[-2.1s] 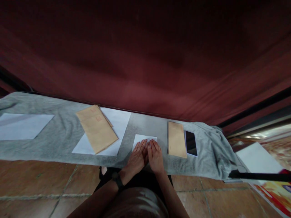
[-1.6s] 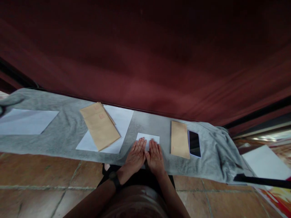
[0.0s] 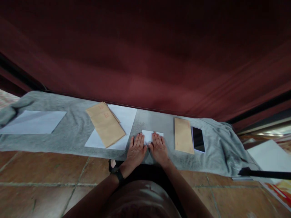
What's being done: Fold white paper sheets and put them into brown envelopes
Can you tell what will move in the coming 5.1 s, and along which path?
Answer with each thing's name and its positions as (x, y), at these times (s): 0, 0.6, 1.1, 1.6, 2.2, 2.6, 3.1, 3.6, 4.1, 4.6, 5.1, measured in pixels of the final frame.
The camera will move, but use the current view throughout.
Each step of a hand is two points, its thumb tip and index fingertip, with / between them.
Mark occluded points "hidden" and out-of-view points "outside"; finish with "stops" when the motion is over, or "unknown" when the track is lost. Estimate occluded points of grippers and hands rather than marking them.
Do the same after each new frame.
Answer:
left hand: (145, 146)/(145, 136) (152, 144)/(148, 133) (150, 143)/(146, 132) (149, 145)/(152, 137) (153, 161)/(152, 145) (152, 160)/(153, 146) (150, 158)/(152, 145) (146, 157)/(146, 143) (145, 155)/(142, 141) (149, 147)/(153, 136) (148, 141)/(148, 131)
right hand: (150, 145)/(153, 135) (156, 143)/(157, 134) (159, 143)/(161, 134) (150, 146)/(153, 137) (155, 149)/(159, 138) (159, 150)/(163, 140) (150, 157)/(152, 145) (157, 157)/(160, 145) (158, 157)/(162, 146) (152, 146)/(153, 137) (155, 142)/(158, 134)

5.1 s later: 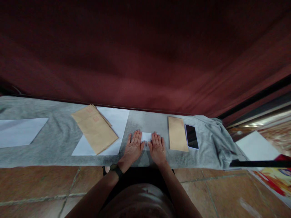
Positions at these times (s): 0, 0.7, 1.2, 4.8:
brown envelope: (95, 129) (95, 129) (95, 129) (132, 147)
left hand: (143, 143)/(142, 133) (141, 142)/(137, 132) (139, 143)/(135, 133) (141, 163)/(140, 153)
right hand: (150, 143)/(152, 134) (153, 143)/(158, 134) (153, 143)/(157, 135) (145, 150)/(142, 148)

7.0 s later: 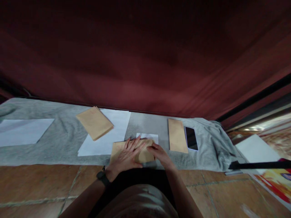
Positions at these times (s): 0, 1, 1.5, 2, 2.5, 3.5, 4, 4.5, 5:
folded white paper sheet: (148, 138) (148, 138) (148, 138) (148, 138) (149, 141) (153, 141) (155, 146) stops
brown envelope: (133, 152) (140, 154) (140, 155) (136, 154) (124, 149) (120, 149) (121, 150) (130, 149) (131, 148)
left hand: (142, 166)/(145, 144) (139, 164)/(146, 145) (138, 166)/(147, 149) (134, 160)/(144, 146) (126, 155)/(130, 138) (124, 157)/(124, 138) (125, 159)/(126, 139) (133, 159)/(136, 139) (134, 156)/(137, 139)

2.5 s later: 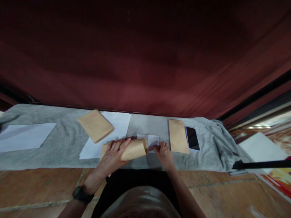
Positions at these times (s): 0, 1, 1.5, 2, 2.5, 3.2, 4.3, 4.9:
folded white paper sheet: (149, 143) (153, 143) (154, 148) (154, 145) (156, 146) hidden hidden hidden
brown envelope: (125, 151) (121, 151) (122, 152) (131, 151) (132, 150) (144, 136) (143, 137) (146, 135)
left hand: (127, 157)/(130, 140) (125, 159)/(125, 140) (127, 161)/(127, 140) (134, 160)/(136, 140) (135, 158)/(138, 140) (140, 146)/(135, 131) (145, 147)/(141, 144) (143, 142)/(141, 136)
right hand: (156, 148)/(158, 145) (163, 145)/(161, 146) (161, 149)/(160, 153) (149, 151)/(147, 155) (149, 150)/(147, 154) (156, 144)/(153, 145) (155, 146)/(153, 147) (156, 146)/(154, 148)

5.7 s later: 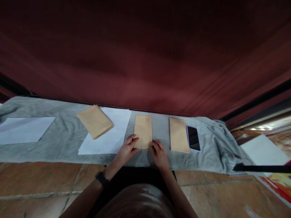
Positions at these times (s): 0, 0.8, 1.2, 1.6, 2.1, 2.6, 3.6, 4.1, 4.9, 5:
left hand: (138, 148)/(140, 140) (132, 150)/(138, 145) (139, 146)/(142, 140) (151, 127)/(152, 121) (151, 138)/(153, 131) (151, 160)/(155, 148) (151, 167)/(155, 151) (148, 163)/(151, 154) (146, 159)/(149, 150) (146, 159)/(149, 150)
right hand: (153, 148)/(151, 143) (153, 149)/(150, 142) (153, 149)/(150, 143) (153, 148)/(149, 144) (153, 149)/(150, 143) (155, 147)/(152, 142) (142, 133)/(142, 124) (143, 146)/(140, 138) (146, 130)/(147, 122) (146, 133)/(146, 125)

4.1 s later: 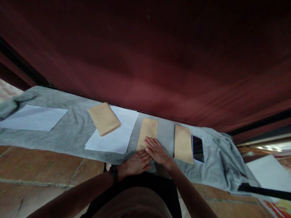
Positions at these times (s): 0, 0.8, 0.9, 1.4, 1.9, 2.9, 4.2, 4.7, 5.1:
left hand: (151, 168)/(153, 159) (149, 163)/(152, 154) (149, 163)/(152, 154) (146, 153)/(149, 149) (153, 135)/(154, 128) (146, 156)/(151, 148) (150, 152)/(153, 143) (157, 133)/(159, 126) (153, 143)/(157, 137)
right hand: (147, 150)/(144, 141) (151, 133)/(152, 125) (151, 136)/(151, 128) (150, 154)/(150, 143) (150, 160)/(148, 151) (154, 154)/(150, 152) (152, 161)/(151, 151) stops

